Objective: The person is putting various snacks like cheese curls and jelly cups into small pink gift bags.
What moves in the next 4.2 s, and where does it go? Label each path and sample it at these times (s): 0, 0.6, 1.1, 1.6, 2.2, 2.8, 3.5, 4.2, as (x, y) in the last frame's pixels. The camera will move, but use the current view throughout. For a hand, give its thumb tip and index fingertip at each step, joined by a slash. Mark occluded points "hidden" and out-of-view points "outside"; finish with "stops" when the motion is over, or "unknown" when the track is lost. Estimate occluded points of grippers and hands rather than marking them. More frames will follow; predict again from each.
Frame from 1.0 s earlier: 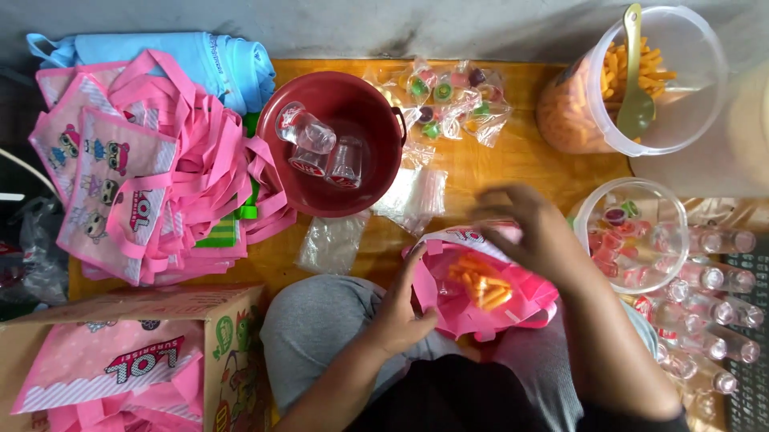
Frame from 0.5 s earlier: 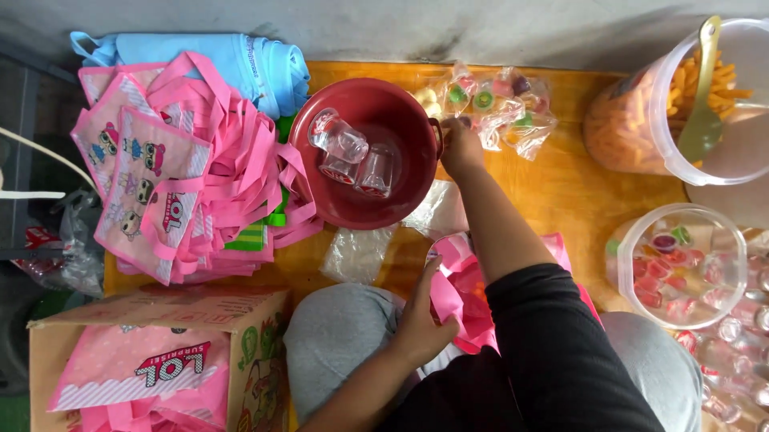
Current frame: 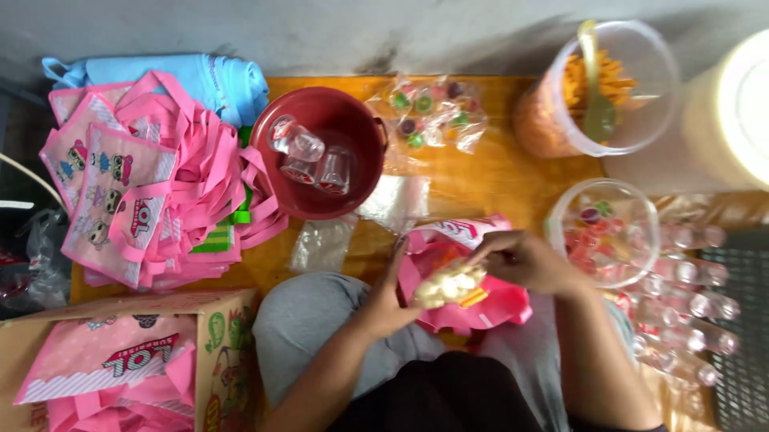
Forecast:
pink printed gift bag: (466, 276) (454, 279) (475, 297) (481, 302) (485, 300) (320, 362) outside hidden
left hand: (422, 303)/(411, 232) (402, 316)/(404, 266) (416, 307)/(422, 286) (449, 275)/(461, 258) (483, 323)/(482, 287) (209, 378)/(219, 406) outside outside
right hand: (483, 266)/(466, 265) (485, 296)/(474, 265) (486, 319)/(479, 309) (491, 307)/(491, 302) (503, 297)/(512, 299) (563, 259)/(566, 268) (528, 253)/(530, 259) (579, 253)/(593, 236)

